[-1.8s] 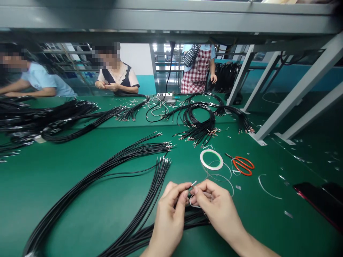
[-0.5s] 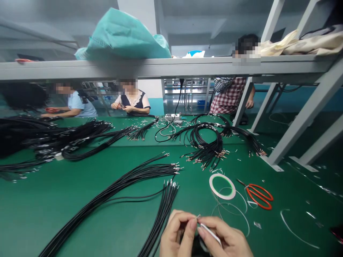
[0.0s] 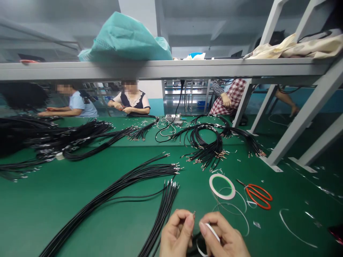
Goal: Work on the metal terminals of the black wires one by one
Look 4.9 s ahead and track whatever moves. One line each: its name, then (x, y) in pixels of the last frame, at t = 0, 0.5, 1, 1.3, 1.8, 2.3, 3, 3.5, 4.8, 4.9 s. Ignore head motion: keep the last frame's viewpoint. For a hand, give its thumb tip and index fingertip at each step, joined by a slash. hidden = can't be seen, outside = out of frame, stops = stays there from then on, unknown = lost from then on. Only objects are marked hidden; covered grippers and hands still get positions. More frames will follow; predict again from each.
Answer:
thin white tape strip: hidden (207, 240) (207, 232) (213, 226) (207, 233) (218, 233) (218, 230) (218, 228) (215, 221) (215, 221)
left hand: (195, 217)/(194, 220) (199, 223)/(201, 226) (198, 222)/(200, 223) (197, 221)/(199, 223) (197, 221)/(199, 222) (198, 223)/(196, 218) (197, 220)/(195, 219) (197, 220)/(196, 221) (198, 221)/(201, 234) (198, 220)/(201, 233)

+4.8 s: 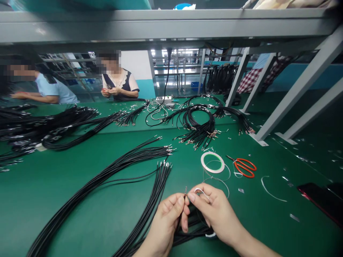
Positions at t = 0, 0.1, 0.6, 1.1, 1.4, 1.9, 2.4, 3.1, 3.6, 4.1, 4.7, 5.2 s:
thin white tape strip: (203, 193) (203, 194) (204, 198) (204, 203) (204, 205) (204, 206) (203, 205) (204, 200) (204, 199) (205, 210) (208, 193) (208, 194)
left hand: (187, 196)/(189, 206) (186, 195)/(189, 205) (188, 193)/(188, 199) (186, 193)/(186, 199) (185, 193)/(185, 197) (184, 194)/(185, 196) (187, 196)/(188, 195) (188, 196)/(189, 198) (187, 196)/(191, 203) (187, 198)/(191, 209) (187, 201)/(191, 199) (185, 201)/(191, 197)
right hand: (189, 193)/(189, 201) (190, 192)/(190, 200) (191, 195)/(194, 206) (190, 199)/(190, 207) (190, 201)/(190, 208) (189, 202)/(190, 209) (192, 200)/(191, 205) (190, 196)/(193, 202) (191, 195)/(193, 202) (194, 188)/(193, 196) (198, 185)/(198, 183) (194, 193)/(200, 186)

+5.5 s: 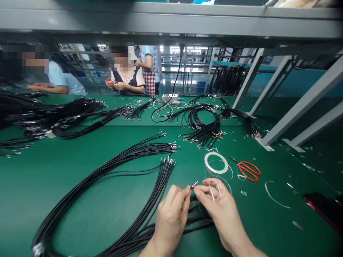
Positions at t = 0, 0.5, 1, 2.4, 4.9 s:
thin white tape strip: (214, 192) (216, 190) (216, 189) (215, 188) (205, 196)
left hand: (188, 197)/(194, 193) (189, 196)/(196, 191) (192, 196)/(194, 196) (195, 193)/(194, 203) (194, 200)/(192, 194)
right hand: (198, 189)/(204, 183) (198, 187)/(207, 181) (198, 188)/(207, 182) (199, 184)/(206, 179) (196, 191)/(192, 190)

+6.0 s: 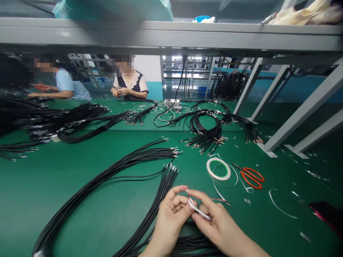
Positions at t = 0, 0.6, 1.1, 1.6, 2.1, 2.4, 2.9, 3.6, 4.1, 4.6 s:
thin white tape strip: (198, 210) (195, 213) (191, 205) (193, 202) (196, 194) (194, 194) (191, 197) (191, 199) (190, 204) (195, 207)
curled scrap of tape backing: hidden hidden hidden hidden hidden hidden (274, 166) (315, 161) stops
left hand: (196, 203)/(188, 189) (196, 205)/(188, 191) (186, 197)/(178, 185) (186, 201)/(181, 186) (188, 201)/(192, 200) (185, 198)/(188, 203) (191, 202)/(188, 217) (188, 198)/(192, 198) (188, 194)/(191, 201) (186, 197)/(183, 195)
right hand: (194, 214)/(186, 195) (197, 216)/(193, 187) (205, 196)/(201, 196) (198, 201)/(195, 205) (204, 196)/(196, 190) (215, 186)/(210, 190) (244, 168)/(246, 158) (193, 204)/(188, 211) (192, 206)/(190, 213) (194, 201)/(193, 208)

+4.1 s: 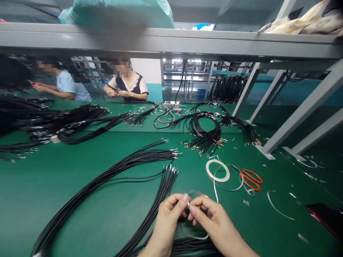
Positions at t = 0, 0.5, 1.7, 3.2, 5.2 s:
thin white tape strip: (190, 206) (195, 208) (207, 213) (205, 207) hidden
left hand: (188, 195)/(190, 202) (186, 198)/(182, 196) (165, 194)/(166, 193) (188, 207)/(190, 212) unknown
right hand: (192, 207)/(189, 214) (194, 202)/(193, 210) (204, 187)/(201, 190) (205, 183)/(203, 185) unknown

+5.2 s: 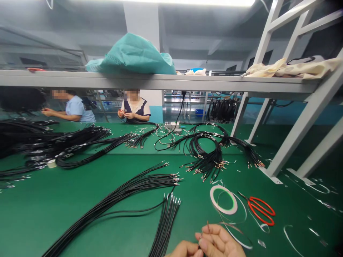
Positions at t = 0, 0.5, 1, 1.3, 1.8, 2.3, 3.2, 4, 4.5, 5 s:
black wire with metal terminal: hidden hidden (191, 228) (198, 230) (202, 239) (209, 239) (210, 236) (207, 233) (200, 231) (198, 229)

